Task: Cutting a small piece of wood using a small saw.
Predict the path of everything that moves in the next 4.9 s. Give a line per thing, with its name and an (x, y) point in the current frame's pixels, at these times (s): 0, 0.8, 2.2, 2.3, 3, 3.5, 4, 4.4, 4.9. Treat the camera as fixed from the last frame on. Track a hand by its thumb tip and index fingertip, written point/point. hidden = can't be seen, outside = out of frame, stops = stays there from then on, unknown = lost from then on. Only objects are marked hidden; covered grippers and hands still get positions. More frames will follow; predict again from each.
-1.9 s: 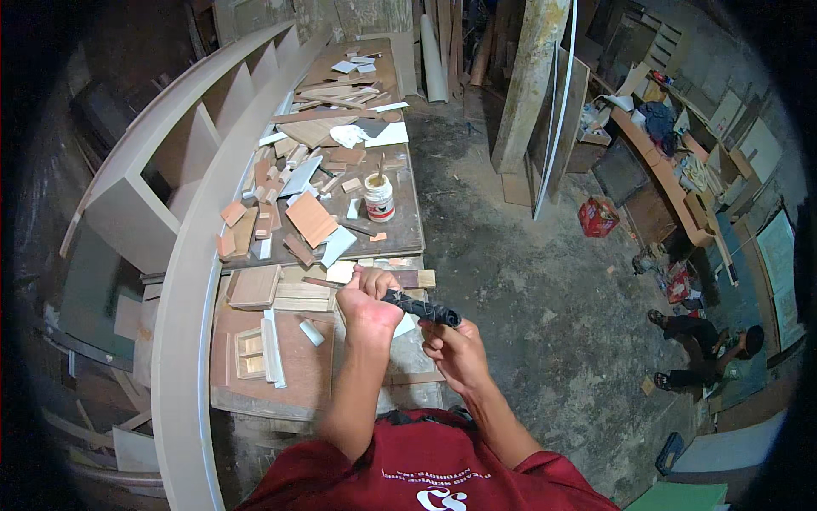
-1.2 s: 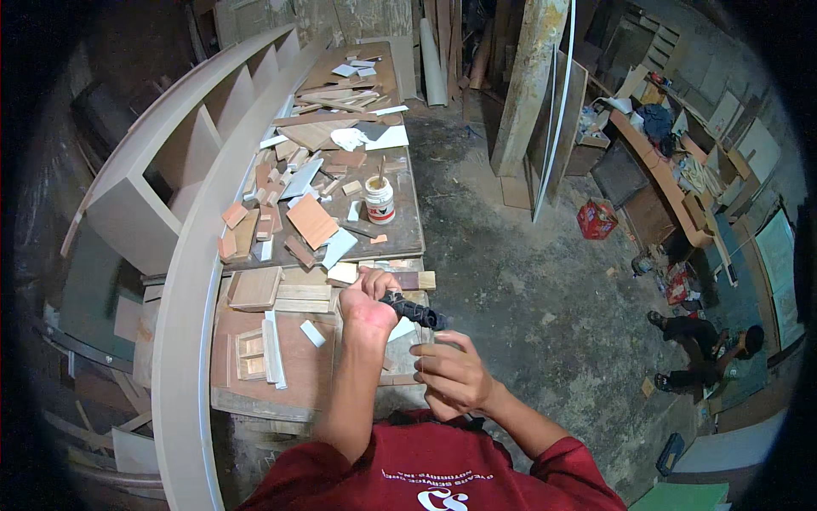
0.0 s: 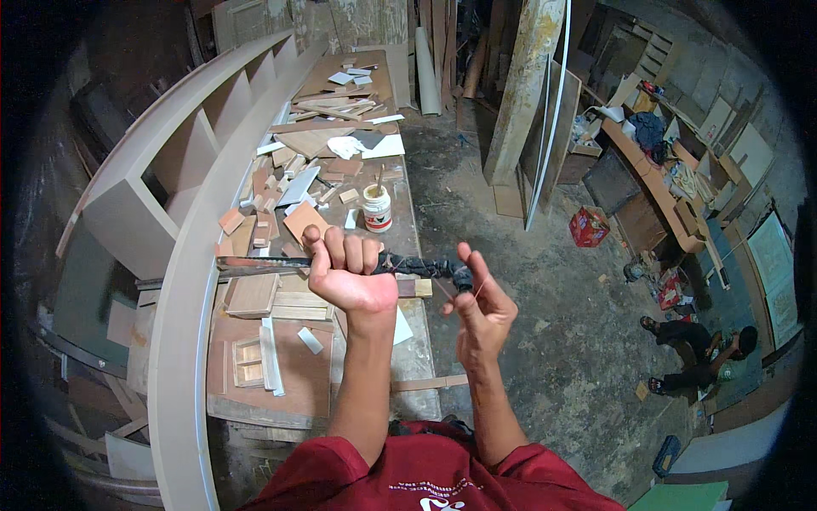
small hacksaw blade with black wrapped handle: (357, 264) (377, 290) (387, 304) (386, 304) (351, 305) (372, 324) (390, 321) (427, 337) (429, 376)
left hand: (314, 232)/(319, 234) (361, 242)/(365, 245) (339, 257)/(341, 258) (341, 259)/(342, 260) (349, 275)/(360, 283) (386, 304)/(401, 315) (378, 287)/(393, 292) (422, 323)/(439, 329) (425, 352)/(437, 363)
right hand: (460, 290)/(475, 250) (459, 333)/(466, 334) (484, 339)/(500, 299) (482, 346)/(499, 305) (456, 336)/(460, 316) (456, 342)/(450, 346) (468, 358)/(448, 356) (441, 391)/(442, 384) (437, 407)/(421, 406)

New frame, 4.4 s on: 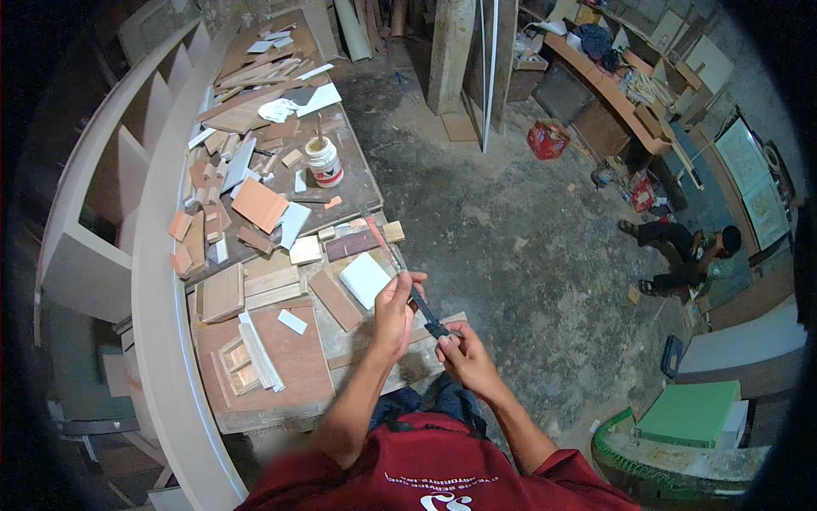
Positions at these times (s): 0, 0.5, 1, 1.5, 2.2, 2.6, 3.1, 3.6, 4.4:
small hacksaw blade with black wrapped handle: (410, 286) (423, 327) (456, 342) (445, 337) (446, 345) (439, 339) (434, 329) (437, 332) (442, 337)
left hand: (401, 273)/(421, 274) (412, 303)/(428, 310) (425, 332)/(422, 311) (429, 341)/(429, 323) (428, 342)/(423, 329) (428, 345)/(421, 332) (428, 342)/(422, 329) (427, 339)/(419, 328) (433, 335)/(423, 311)
right hand: (441, 340)/(440, 332) (441, 358)/(424, 361) (462, 368)/(470, 366) (458, 378)/(466, 383) (457, 381)/(463, 383) (453, 373)/(460, 375) (451, 364)/(458, 365) (452, 367)/(459, 367) (453, 373)/(460, 376)

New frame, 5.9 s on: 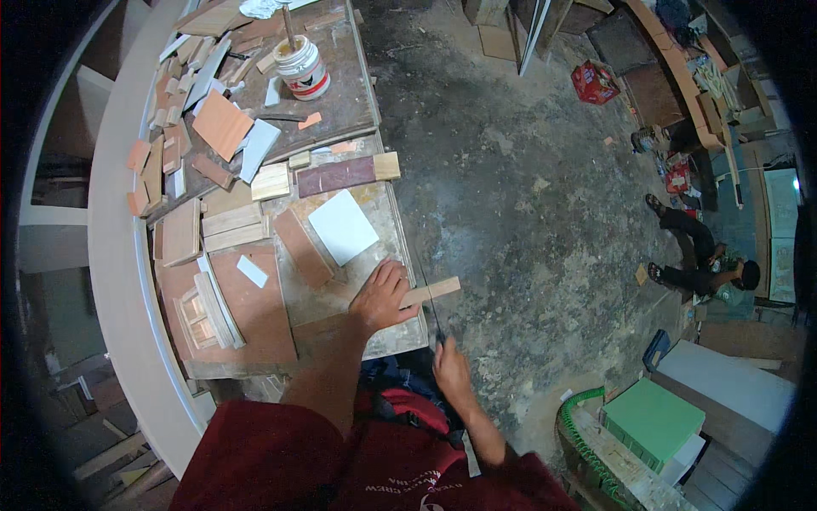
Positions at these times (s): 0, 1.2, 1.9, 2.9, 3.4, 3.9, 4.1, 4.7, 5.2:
small hacksaw blade with black wrapped handle: (431, 301) (435, 308) (432, 296) (426, 283) (431, 296) (435, 307) (430, 284) (433, 295) (428, 280)
right hand: (436, 344)/(444, 344) (438, 349)/(446, 349) (436, 339)/(444, 337) (438, 335)/(445, 337) (434, 342)/(444, 336) (438, 348)/(445, 347) (435, 334)/(443, 334) (438, 341)/(446, 337) (433, 325)/(441, 326)

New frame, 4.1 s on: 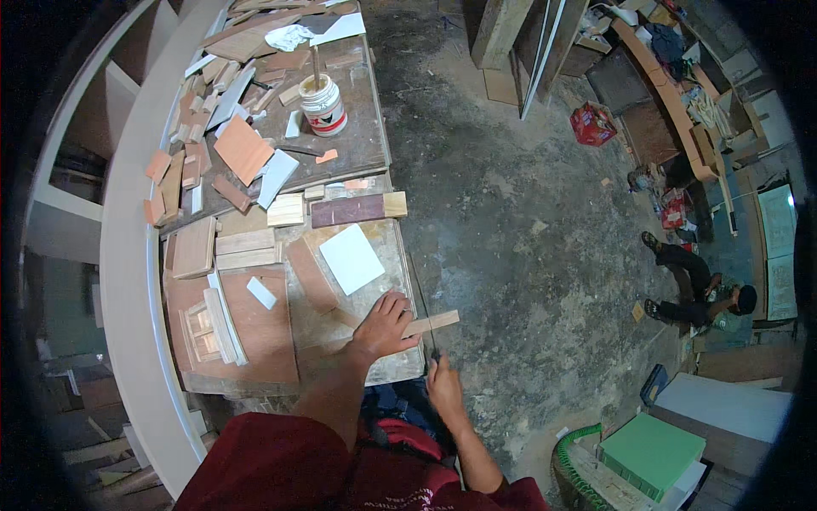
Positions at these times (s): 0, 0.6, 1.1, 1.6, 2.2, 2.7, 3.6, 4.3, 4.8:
small hacksaw blade with black wrapped handle: (429, 319) (431, 329) (428, 315) (431, 334) (429, 320) (435, 345) (426, 304) (427, 319) (430, 343)
left hand: (417, 338)/(408, 317) (417, 337)/(409, 316) (417, 337)/(410, 314) (414, 340)/(431, 325) stops
right hand: (433, 366)/(440, 367) (435, 373)/(443, 370) (431, 358)/(439, 359) (432, 372)/(440, 373) (431, 362)/(440, 363) (436, 379)/(443, 378) (430, 344)/(437, 347) (433, 364)/(441, 366) (433, 371)/(440, 374)

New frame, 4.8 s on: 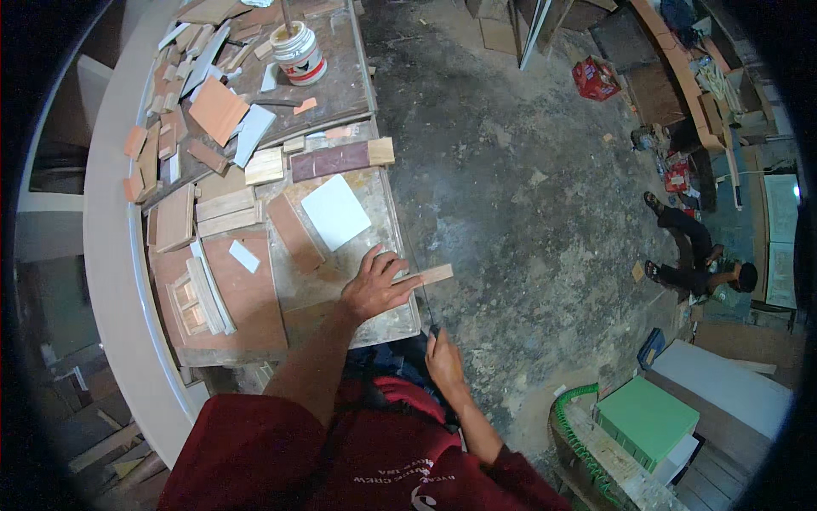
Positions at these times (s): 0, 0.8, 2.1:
small hacksaw blade with black wrapped handle: (426, 296) (421, 260) (429, 293)
left hand: (407, 294)/(421, 277) (410, 296)/(425, 277) (411, 294)/(404, 275)
right hand: (430, 327)/(437, 330) (429, 311)/(435, 311) (429, 327)/(438, 325)

